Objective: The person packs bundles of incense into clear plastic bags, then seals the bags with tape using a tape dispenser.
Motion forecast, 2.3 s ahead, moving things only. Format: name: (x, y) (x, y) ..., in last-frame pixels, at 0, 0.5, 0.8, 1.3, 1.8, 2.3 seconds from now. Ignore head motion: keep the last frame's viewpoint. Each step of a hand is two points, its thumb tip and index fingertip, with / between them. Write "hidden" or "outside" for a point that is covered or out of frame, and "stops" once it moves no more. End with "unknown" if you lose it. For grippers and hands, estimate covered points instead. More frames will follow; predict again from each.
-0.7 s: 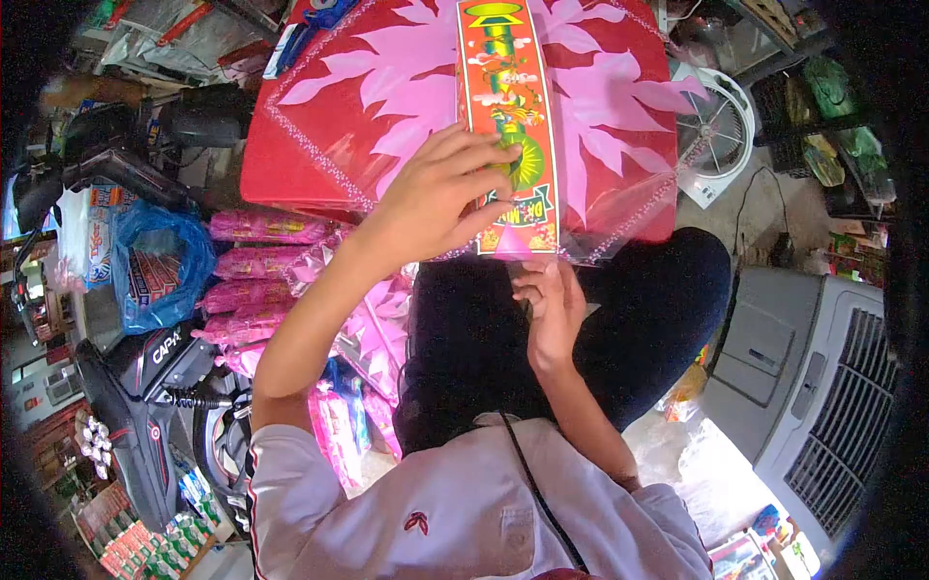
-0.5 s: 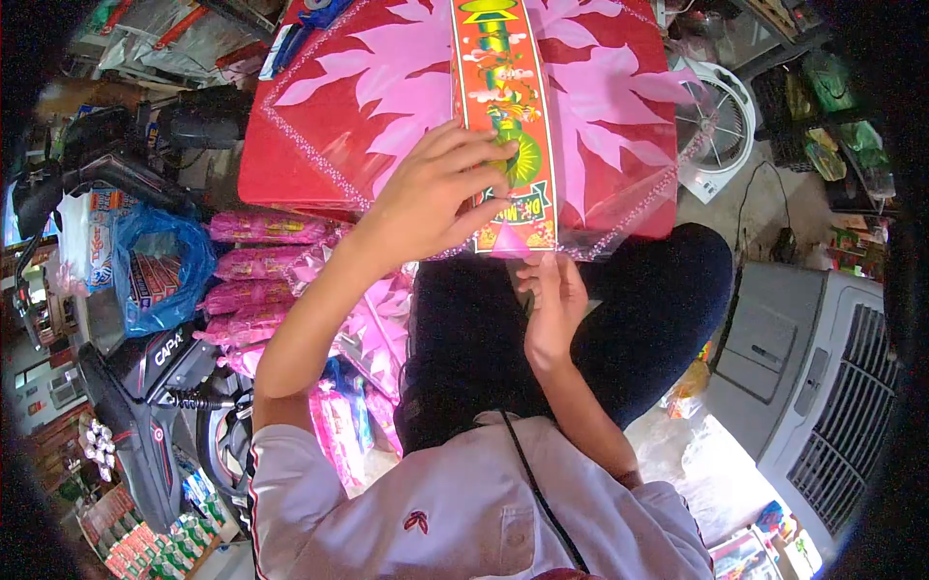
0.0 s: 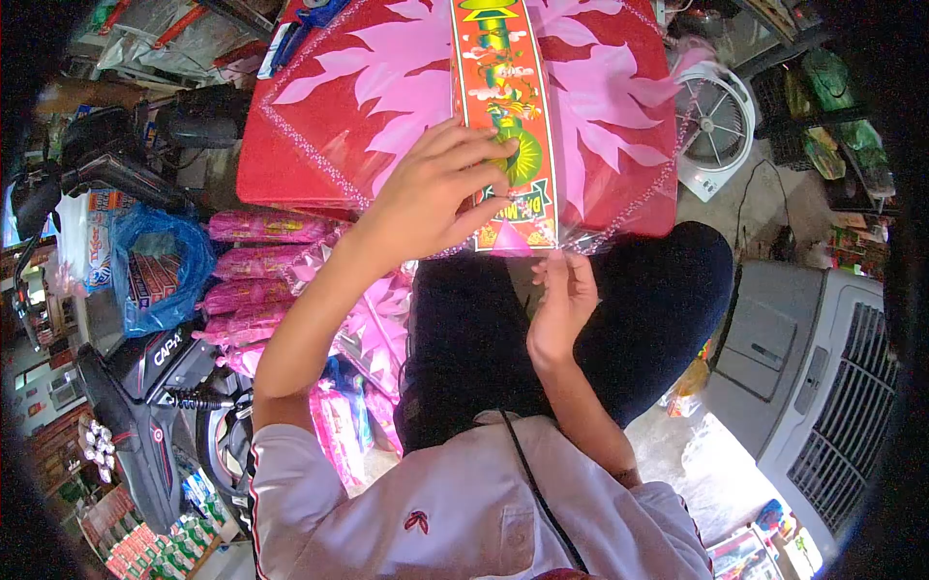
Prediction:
right hand: (554, 253)/(548, 258) (562, 244)/(559, 251) (562, 242)/(560, 248) (568, 242)/(562, 241) (563, 252)/(562, 250) (557, 243)/(557, 239)

